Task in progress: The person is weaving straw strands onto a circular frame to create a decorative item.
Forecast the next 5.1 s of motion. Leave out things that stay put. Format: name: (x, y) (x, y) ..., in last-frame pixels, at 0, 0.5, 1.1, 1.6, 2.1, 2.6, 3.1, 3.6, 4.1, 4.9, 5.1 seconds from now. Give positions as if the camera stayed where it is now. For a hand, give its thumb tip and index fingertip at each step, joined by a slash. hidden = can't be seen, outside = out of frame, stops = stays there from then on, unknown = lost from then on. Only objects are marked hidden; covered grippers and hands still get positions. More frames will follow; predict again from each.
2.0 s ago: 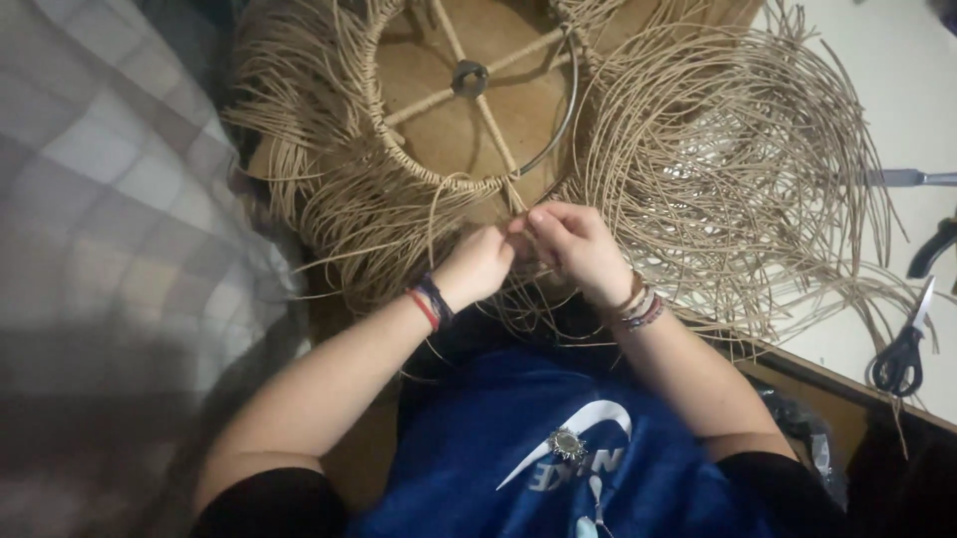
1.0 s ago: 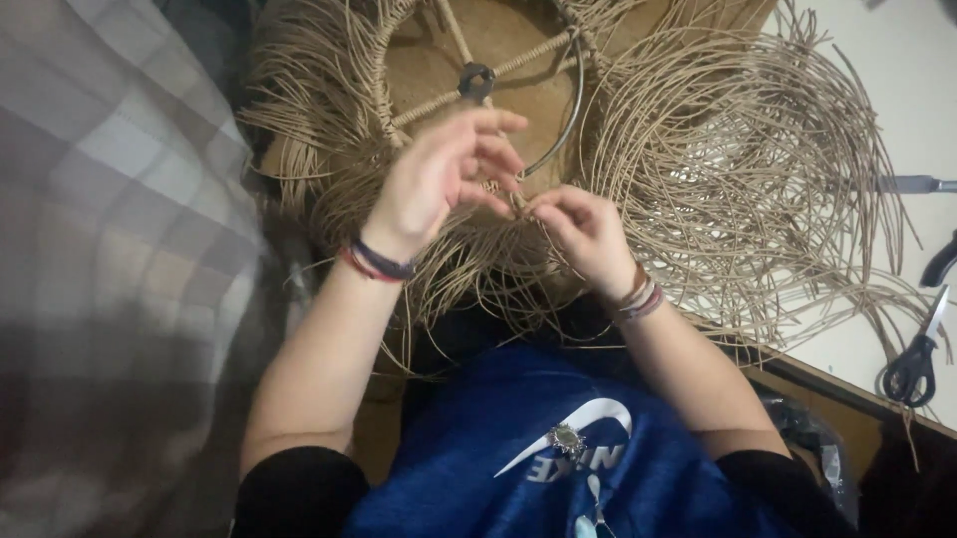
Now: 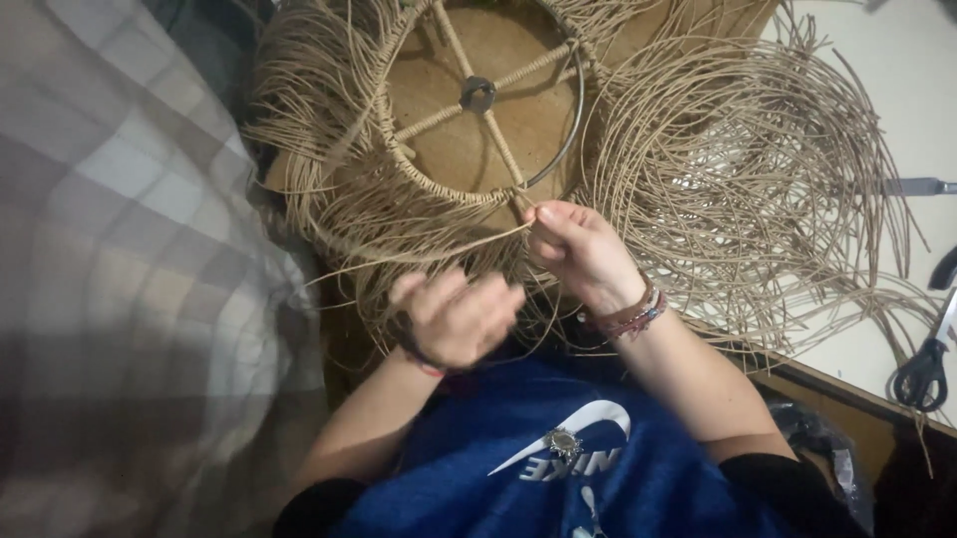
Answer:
thin tan straw strand: (471, 244) (511, 235) (525, 216) (512, 183) (546, 248) (513, 279) (410, 251) hidden hidden hidden hidden
left hand: (508, 314)/(519, 286) (474, 219)/(497, 247) (476, 139)/(476, 191) (429, 66)/(428, 118) (554, 242)/(554, 259) (514, 274)/(505, 277) (405, 272)/(392, 271) (515, 238)/(468, 210) (496, 243)/(471, 191) (515, 199)/(498, 201) (514, 194)/(501, 187)
right hand: (538, 213)/(527, 220) (521, 225)/(517, 237) (538, 224)/(529, 215) (541, 231)/(539, 229) (525, 259)/(532, 259) (535, 309)/(530, 307) (551, 161)/(547, 157) (529, 183)/(553, 186) (531, 183)/(553, 187) (527, 177)/(550, 180) (528, 176)/(550, 179)

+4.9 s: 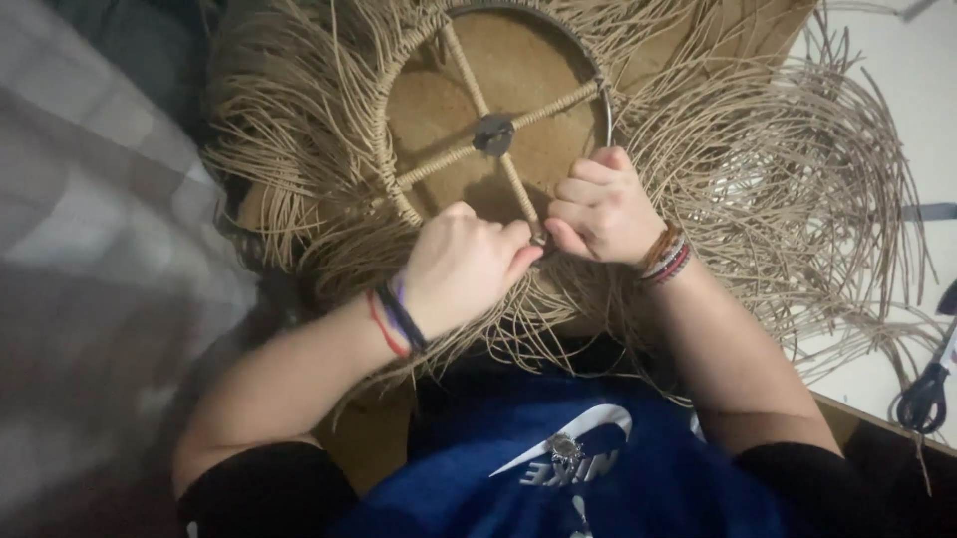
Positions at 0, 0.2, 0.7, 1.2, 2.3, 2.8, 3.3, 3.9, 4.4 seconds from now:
thin tan straw strand: hidden hidden hidden hidden (714, 388) (717, 364) (662, 395) (657, 383) (684, 389)
left hand: (531, 250)/(511, 250) (533, 248)/(515, 236) (532, 275)/(529, 231) (646, 236)/(620, 232) (673, 376)/(674, 395) (741, 220)/(785, 235) (681, 288)/(703, 308) (659, 349)/(653, 358) (725, 330)/(724, 365)
right hand: (545, 227)/(567, 223) (547, 227)/(567, 222) (581, 280)/(584, 237) (676, 324)/(680, 320) (845, 308)/(769, 278) (732, 417)/(750, 450) (864, 527)/(792, 390) (732, 275)/(687, 269) (661, 338)/(639, 361)

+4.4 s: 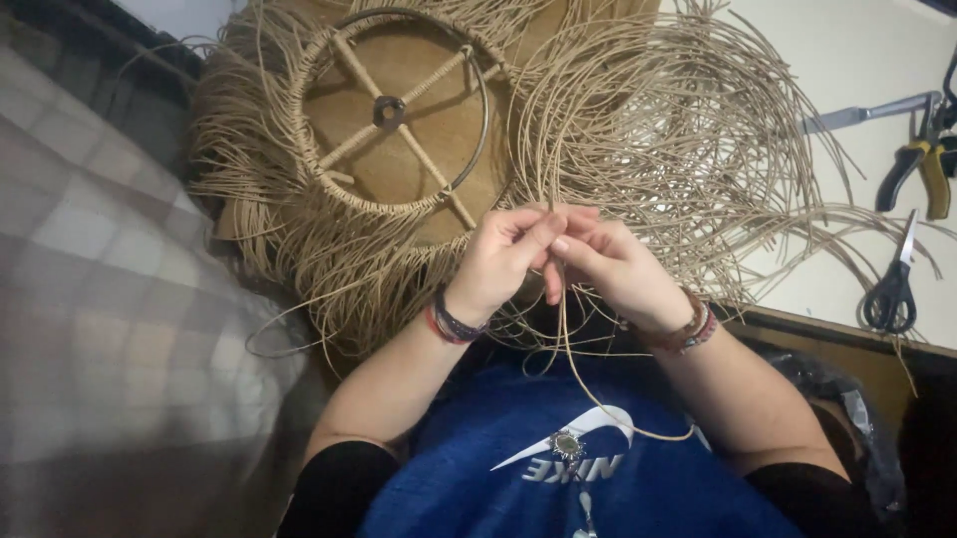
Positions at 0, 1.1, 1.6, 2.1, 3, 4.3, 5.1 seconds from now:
thin tan straw strand: (561, 272) (585, 271) (585, 296) (551, 269) (489, 301) (462, 226) (454, 205)
left hand: (566, 204)/(577, 237) (560, 283)/(553, 264) (582, 310)/(584, 229) (466, 254)/(468, 258) (423, 359)/(408, 341) (463, 244)/(459, 241) (439, 173)/(437, 180)
right hand: (541, 237)/(531, 263) (603, 278)/(603, 282) (582, 284)/(584, 282) (639, 283)/(635, 290) (564, 238)/(558, 239) (466, 220)/(461, 187) (483, 208)/(469, 200)

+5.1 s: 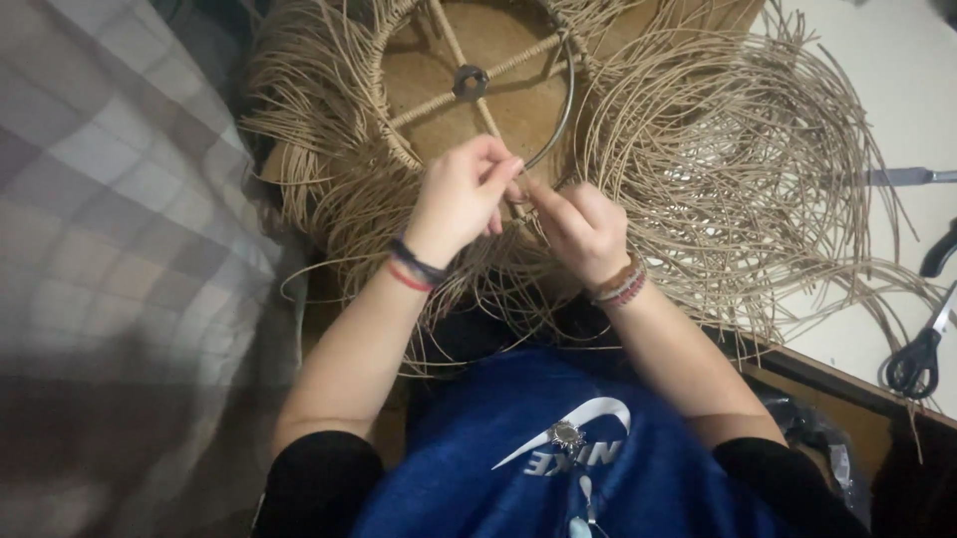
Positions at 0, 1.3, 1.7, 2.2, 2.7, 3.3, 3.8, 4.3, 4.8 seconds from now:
thin tan straw strand: (519, 191) (472, 233) (521, 203) (507, 177) (533, 233) (458, 279) (396, 241) hidden hidden
left hand: (514, 156)/(509, 163) (506, 214)/(516, 205) (459, 90)/(466, 153) (413, 46)/(424, 106) (559, 240)/(549, 250) (463, 278)/(456, 281) (403, 249)/(388, 256) (490, 265)/(477, 273) (570, 207)/(563, 206)
right hand: (544, 200)/(534, 189) (526, 213)/(513, 214) (542, 218)/(535, 208) (544, 236)/(532, 225) (540, 256)/(535, 258) (579, 266)/(572, 261) (434, 192)/(463, 183) (505, 187)/(514, 153) (607, 214)/(603, 160)

